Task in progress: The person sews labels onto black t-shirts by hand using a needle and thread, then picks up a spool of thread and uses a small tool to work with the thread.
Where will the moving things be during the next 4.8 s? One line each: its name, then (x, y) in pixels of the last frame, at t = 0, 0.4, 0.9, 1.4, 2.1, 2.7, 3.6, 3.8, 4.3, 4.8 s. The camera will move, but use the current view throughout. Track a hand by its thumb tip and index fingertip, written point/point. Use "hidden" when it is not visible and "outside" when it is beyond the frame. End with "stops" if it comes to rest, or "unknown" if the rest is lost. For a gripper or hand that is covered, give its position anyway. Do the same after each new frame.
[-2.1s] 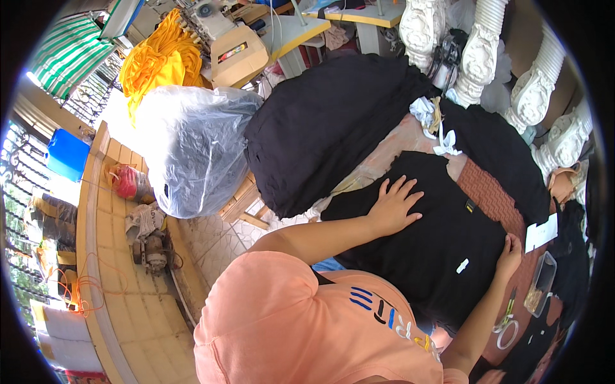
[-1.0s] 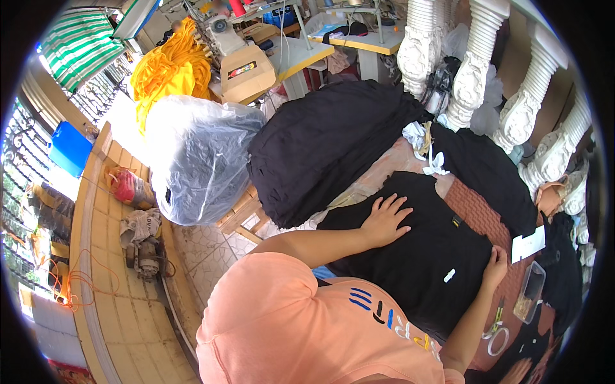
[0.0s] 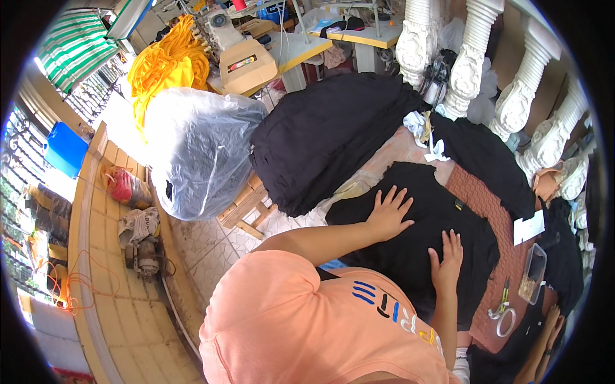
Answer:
black t-shirt: (418, 248) (418, 248) (418, 248) (422, 251) (433, 255) (437, 260) (429, 237) (423, 241) (462, 268) (462, 268)
right hand: (434, 250)/(447, 233) (432, 250)/(444, 234) (446, 272)/(455, 263) (468, 307)/(473, 312) (485, 306)/(487, 308) (494, 311)/(495, 313) (507, 231)/(508, 232) (501, 237)/(503, 237) (462, 271)/(469, 267) (452, 276)/(458, 271)

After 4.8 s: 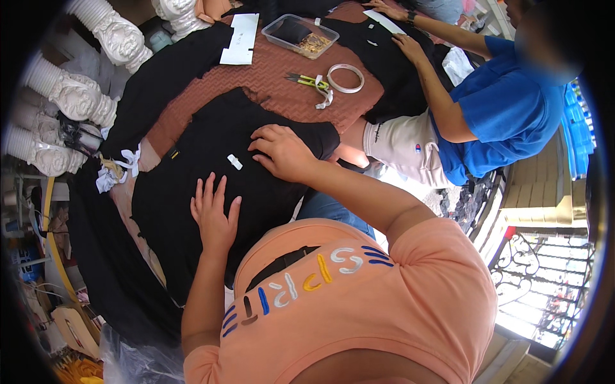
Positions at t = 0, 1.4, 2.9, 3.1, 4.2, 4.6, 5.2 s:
right hand: (258, 160)/(254, 151) (257, 161)/(253, 152) (286, 183)/(284, 175) (303, 179)/(303, 172) (271, 172)/(268, 161) (250, 167)/(246, 157) (243, 149)/(245, 145)

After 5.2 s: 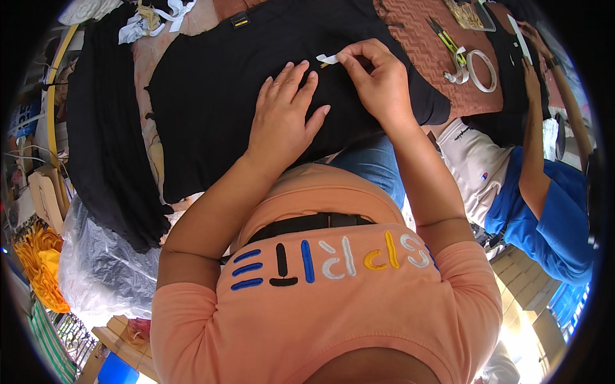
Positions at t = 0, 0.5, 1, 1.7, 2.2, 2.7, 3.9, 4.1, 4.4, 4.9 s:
black t-shirt: (255, 91) (255, 91) (255, 91) (255, 91) (255, 91) (276, 96) (263, 56) (274, 53) (260, 56) (239, 92)
small white tape strip: (328, 59) (350, 67) (345, 97) hidden hidden (482, 112) stops
left hand: (325, 110)/(314, 77) (317, 96)/(312, 76) (345, 90)/(347, 82) (355, 101)/(365, 85) (204, 82)/(182, 63) (191, 90)/(160, 78) (316, 91)/(326, 83) (343, 103)/(352, 97) (342, 97)/(343, 81) (281, 2)/(293, 17)
right hand: (341, 60)/(345, 57) (374, 81)/(380, 75) (362, 138)/(374, 114) (478, 102)/(465, 113) (402, 30)/(412, 34) (356, 26)/(367, 26) (421, 46)/(424, 41) (396, 56)/(408, 50) (381, 33)/(394, 31) (315, 48)/(315, 28)

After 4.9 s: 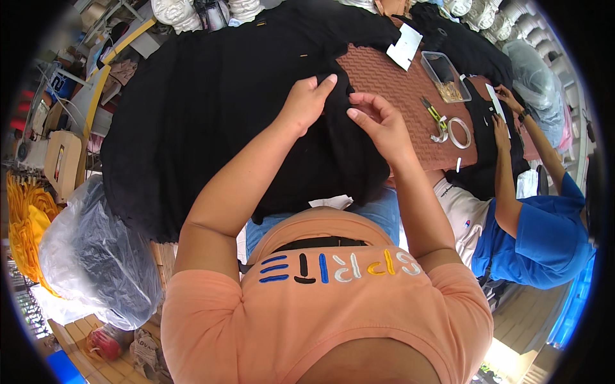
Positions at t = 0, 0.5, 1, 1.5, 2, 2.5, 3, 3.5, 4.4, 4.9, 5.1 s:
black t-shirt: (298, 130) (282, 109) (267, 112) (254, 180) (322, 117) (328, 153) (328, 153) (322, 152) (445, 155) (288, 117) (200, 0)
left hand: (334, 78)/(336, 90) (440, 126)/(419, 139) (146, 21)/(162, 14) outside/(337, 24) (239, 57)/(222, 35) (280, 139)/(285, 128) (249, 130)/(248, 120) (246, 118)/(239, 107) unknown
right hand: (351, 111)/(350, 100) (339, 97)/(330, 93) (372, 93)/(363, 90) (510, 79)/(464, 36) (429, 57)/(427, 30) (396, 155)/(393, 140) (375, 136)/(371, 129) (369, 137)/(368, 131) (508, 120)/(515, 91) (510, 92)/(510, 84) (542, 69)/(539, 62)

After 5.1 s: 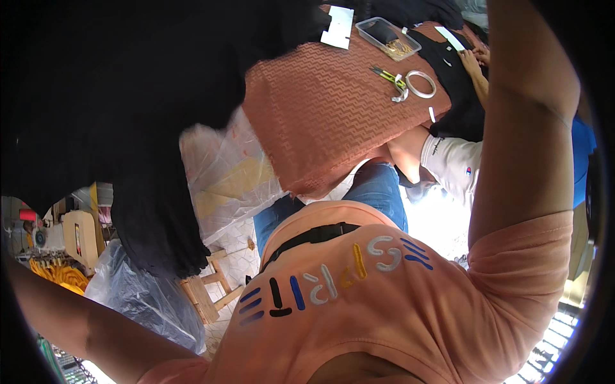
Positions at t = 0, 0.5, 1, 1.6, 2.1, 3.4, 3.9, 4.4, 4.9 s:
black t-shirt: (135, 77) (246, 110) (244, 155) (250, 136) (256, 134) (123, 181) (150, 189) stops
right hand: outside (457, 62)/(443, 52) (416, 102)/(413, 102) (321, 114)/(308, 92) (374, 97)/(359, 88) (128, 82)/(122, 80) (254, 109)/(252, 108) (377, 104)/(375, 100) (381, 34)/(383, 28)

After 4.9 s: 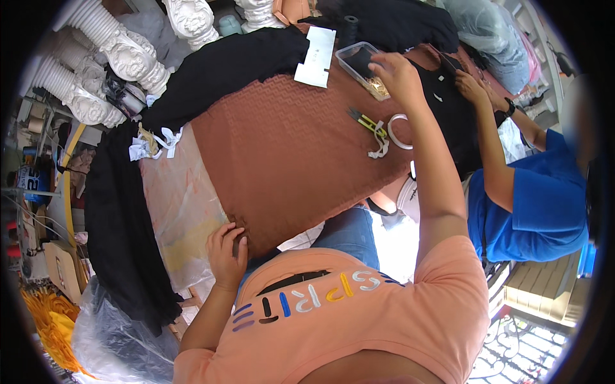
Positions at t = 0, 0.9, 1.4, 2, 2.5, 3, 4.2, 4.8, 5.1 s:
black thread spool: (351, 28) (287, 85) (273, 206) (269, 250) (148, 209) (76, 176) (260, 131) stops
yellow-green thread snips: (367, 122) (367, 122) (367, 122) (367, 122) (367, 122) (367, 122) (364, 118) (362, 127) (310, 163)
left hand: (244, 240)/(241, 232) (243, 237)/(241, 226) (282, 231)/(280, 216) (260, 263)/(260, 235) (142, 218)/(131, 197) (85, 181)/(67, 179) (281, 145)/(262, 139) (232, 161)/(224, 146) (263, 158)/(252, 150)
right hand: (372, 68)/(375, 59) (300, 67)/(304, 58) (295, 199)/(291, 170) (346, 177)/(336, 182) (511, 191)/(511, 180) unknown

